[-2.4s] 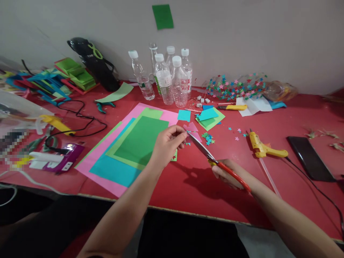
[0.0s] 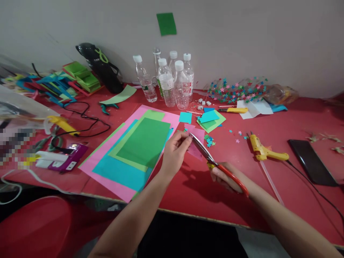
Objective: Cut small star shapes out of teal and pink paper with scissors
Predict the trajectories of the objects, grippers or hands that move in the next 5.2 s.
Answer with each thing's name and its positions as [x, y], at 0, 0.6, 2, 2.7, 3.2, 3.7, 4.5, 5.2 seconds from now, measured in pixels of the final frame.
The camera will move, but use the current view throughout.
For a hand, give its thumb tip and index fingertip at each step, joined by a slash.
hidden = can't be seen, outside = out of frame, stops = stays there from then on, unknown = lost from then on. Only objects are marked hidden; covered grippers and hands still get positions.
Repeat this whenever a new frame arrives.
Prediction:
red-handled scissors: [216, 164] [217, 164] [215, 164] [238, 148] [237, 146] [237, 145] [236, 144] [244, 144]
small pink paper with star outlines and cutouts: [196, 141] [196, 141] [192, 147] [217, 160] [212, 153] [208, 146] [213, 153] [215, 152]
left hand: [192, 138]/[191, 143] [193, 137]/[191, 142] [190, 137]/[189, 142] [207, 147]/[205, 152] [204, 141]/[206, 146] [211, 149]/[208, 147] [211, 154]/[208, 154] [217, 155]/[215, 153]
right hand: [211, 168]/[216, 180] [212, 170]/[217, 180] [207, 169]/[216, 179] [223, 151]/[233, 162] unknown

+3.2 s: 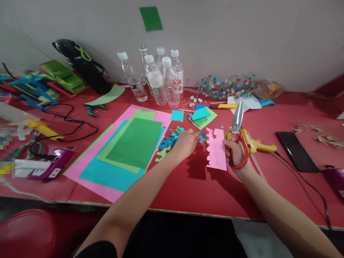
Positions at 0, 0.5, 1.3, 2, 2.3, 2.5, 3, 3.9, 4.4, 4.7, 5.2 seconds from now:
red-handled scissors: [228, 141] [228, 140] [227, 139] [234, 138] [236, 138] [233, 139] [231, 138] [221, 130] [218, 133] [216, 135] [221, 133]
small pink paper with star outlines and cutouts: [204, 149] [200, 142] [205, 149] [207, 148] [208, 148] [206, 149] [202, 152] [187, 138] [185, 135] [193, 141] [196, 138]
left hand: [197, 138]/[198, 142] [203, 145]/[200, 143] [203, 150]/[200, 150] [208, 151]/[206, 149] [136, 119]/[160, 137] [148, 119]/[164, 131] [207, 153]/[208, 151] [197, 138]/[199, 147] [195, 135]/[196, 144] [204, 142]/[204, 153] [202, 144]/[204, 151]

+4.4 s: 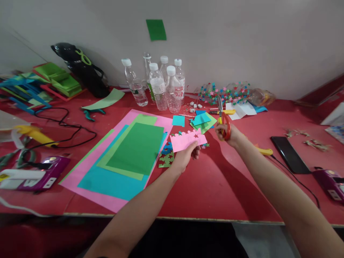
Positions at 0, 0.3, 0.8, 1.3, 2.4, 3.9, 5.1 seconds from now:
red-handled scissors: [220, 139] [218, 141] [223, 139] [228, 144] [213, 161] [212, 160] [220, 156]
small pink paper with star outlines and cutouts: [188, 140] [197, 147] [200, 144] [185, 136] [177, 136] [177, 137] [187, 141]
left hand: [198, 141]/[200, 149] [207, 148]/[207, 158] [207, 149]/[208, 156] [196, 140]/[197, 149] [189, 137]/[192, 141] [189, 137]/[193, 143] [189, 139]/[187, 134]

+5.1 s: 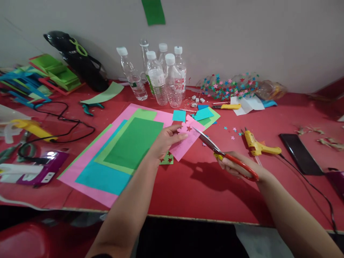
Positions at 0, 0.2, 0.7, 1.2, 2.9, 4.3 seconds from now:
red-handled scissors: [223, 154] [222, 156] [220, 157] [218, 157] [224, 150] [215, 158]
small pink paper with star outlines and cutouts: [187, 138] [186, 140] [186, 142] [186, 143] [203, 130] [171, 126]
left hand: [188, 135]/[187, 129] [191, 146]/[190, 145] [193, 136]/[191, 137] [193, 135]/[190, 136] [209, 152]/[210, 152] [186, 130]/[187, 134]
right hand: [220, 160]/[226, 169] [220, 162]/[224, 170] [216, 161]/[220, 172] [215, 161]/[217, 172] [218, 150]/[218, 164] [209, 165]/[219, 172]

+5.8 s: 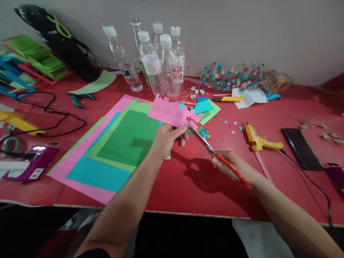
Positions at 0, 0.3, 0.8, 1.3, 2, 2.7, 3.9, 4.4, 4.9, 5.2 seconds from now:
small pink paper with star outlines and cutouts: [174, 114] [177, 111] [179, 111] [178, 111] [176, 111] [171, 116] [172, 120] [175, 111] [175, 108] [175, 104]
left hand: [187, 127]/[187, 136] [188, 126]/[184, 130] [187, 126]/[182, 132] [187, 127]/[182, 132] [185, 126]/[184, 129] [186, 127]/[187, 135] [188, 126]/[189, 135] [184, 124]/[182, 132] [185, 124]/[185, 129] [183, 123]/[184, 128]
right hand: [209, 162]/[220, 169] [209, 161]/[219, 168] [209, 162]/[220, 168] [208, 163]/[220, 168] [212, 159]/[216, 170] [210, 158]/[211, 171] [205, 160]/[213, 171] stops

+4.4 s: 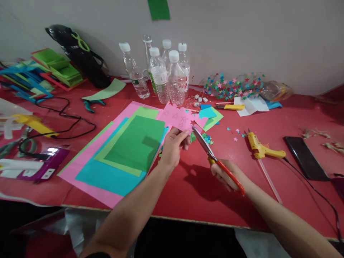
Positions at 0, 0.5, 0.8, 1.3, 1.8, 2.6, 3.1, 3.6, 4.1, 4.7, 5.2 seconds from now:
small pink paper with star outlines and cutouts: [181, 118] [180, 116] [181, 112] [188, 113] [191, 111] [200, 113] [201, 114] [201, 115] [199, 115] [196, 116] [193, 114]

